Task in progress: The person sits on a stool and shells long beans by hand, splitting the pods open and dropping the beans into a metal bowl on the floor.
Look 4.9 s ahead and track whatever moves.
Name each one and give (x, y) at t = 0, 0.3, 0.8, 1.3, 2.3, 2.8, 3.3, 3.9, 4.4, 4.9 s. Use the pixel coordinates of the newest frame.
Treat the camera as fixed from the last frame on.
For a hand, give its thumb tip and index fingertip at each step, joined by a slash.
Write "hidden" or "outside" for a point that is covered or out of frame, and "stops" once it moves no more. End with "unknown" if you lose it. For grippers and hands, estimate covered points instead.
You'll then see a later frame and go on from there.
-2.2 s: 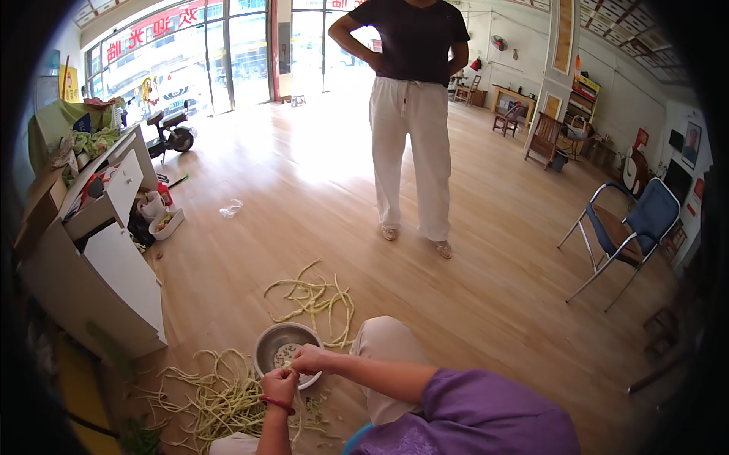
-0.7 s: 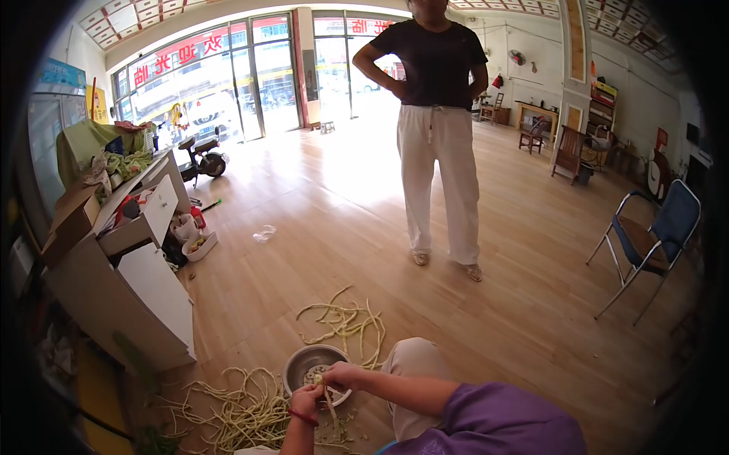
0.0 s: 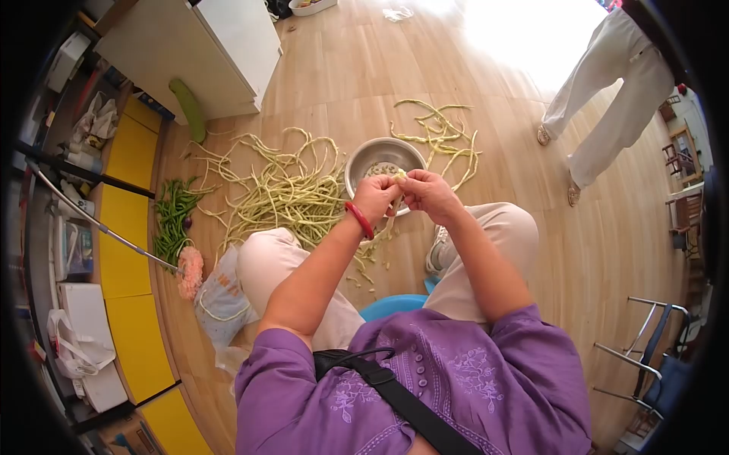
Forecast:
pale green long bean pod: (398, 179) (393, 177) (374, 169) (386, 176) (389, 179) (393, 179) (393, 176) (389, 182) stops
left hand: (403, 182)/(403, 191) (392, 177)/(394, 181) (380, 170)/(380, 173) (385, 176)/(386, 181) (387, 179)/(389, 185) (391, 181)/(391, 188) (398, 182)/(397, 188) (397, 181)/(394, 187) (393, 192)/(396, 193) (392, 194)/(396, 200)
right hand: (405, 177)/(405, 184) (405, 180)/(401, 176) (390, 182)/(388, 179) (399, 193)/(395, 188) (397, 194)/(396, 191) (397, 196)/(397, 193) (398, 192)/(396, 195) (394, 187)/(395, 197) (397, 193)/(397, 195) (396, 195)/(397, 194)

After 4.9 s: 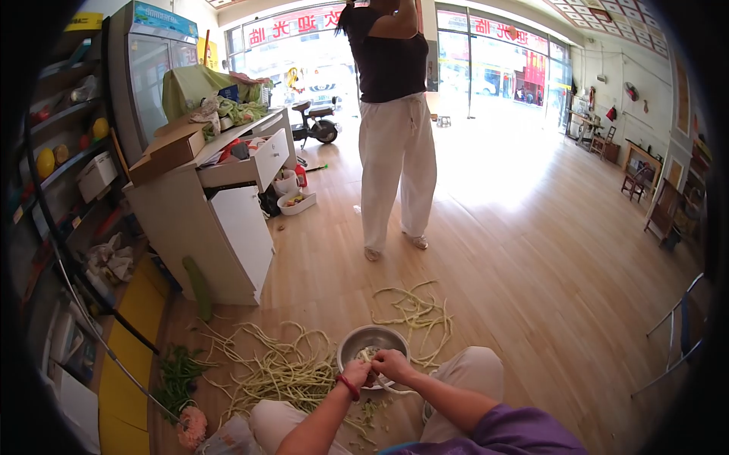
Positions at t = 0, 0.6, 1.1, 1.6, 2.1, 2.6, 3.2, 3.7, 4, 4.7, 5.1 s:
pale green long bean pod: (367, 357) (371, 354) (374, 345) (375, 341) (371, 343) (375, 353) (376, 356) (374, 354) (373, 355) (387, 332) (388, 332)
left hand: (372, 364)/(375, 367) (369, 364)/(375, 362) (372, 348)/(374, 348) (375, 348)/(375, 349) (375, 352)/(369, 353) (377, 362)/(371, 361) (375, 358)/(374, 362) (372, 357)/(372, 359) (372, 361)/(374, 359) (365, 343)/(367, 340) (381, 342)/(385, 346)
right hand: (373, 363)/(375, 362) (378, 354)/(379, 355) (378, 343)/(376, 346) (380, 342)/(378, 343) (376, 348)/(378, 352) (377, 358)/(378, 363) (376, 358)/(378, 364) (376, 356)/(376, 360) (376, 356)/(376, 358) (392, 330)/(390, 332) (390, 331)/(388, 332)

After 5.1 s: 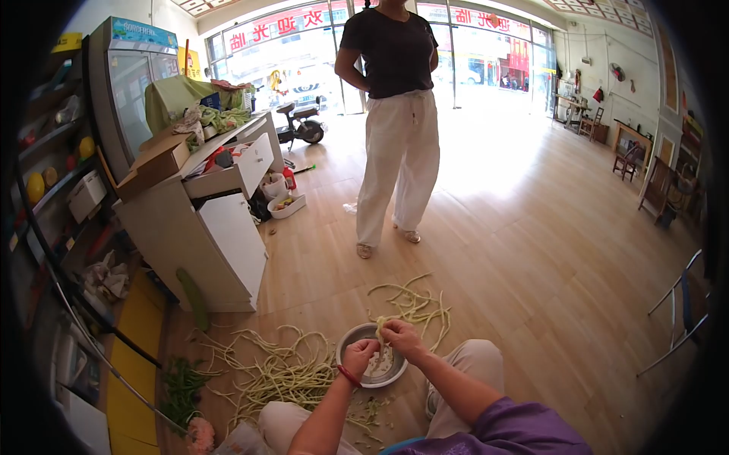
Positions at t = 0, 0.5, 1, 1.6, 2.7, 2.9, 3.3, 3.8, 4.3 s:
pale green long bean pod: (380, 331) (370, 348) (370, 351) (367, 360) (336, 360) (328, 357) (342, 359) (354, 359) (349, 356)
left hand: (375, 342)/(379, 345) (371, 348)/(373, 351) (371, 352)/(371, 355) (365, 357)/(366, 361) (338, 360)/(342, 361) (331, 357)/(336, 358) (344, 361)/(348, 363) (352, 359)/(358, 359) (359, 359)/(363, 359)
right hand: (382, 329)/(381, 331) (376, 344)/(375, 345) (377, 356)/(377, 356) (369, 359)/(377, 365) (334, 425)/(307, 408) (331, 434)/(314, 431) (359, 366)/(361, 362) (365, 364)/(364, 363) (367, 362)/(368, 361)

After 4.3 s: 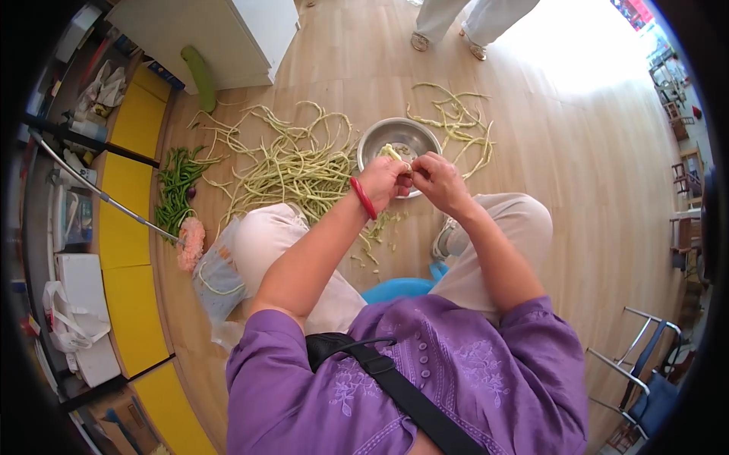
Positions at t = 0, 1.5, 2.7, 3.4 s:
right hand: (417, 171)/(418, 170) (636, 254)/(626, 251) unknown

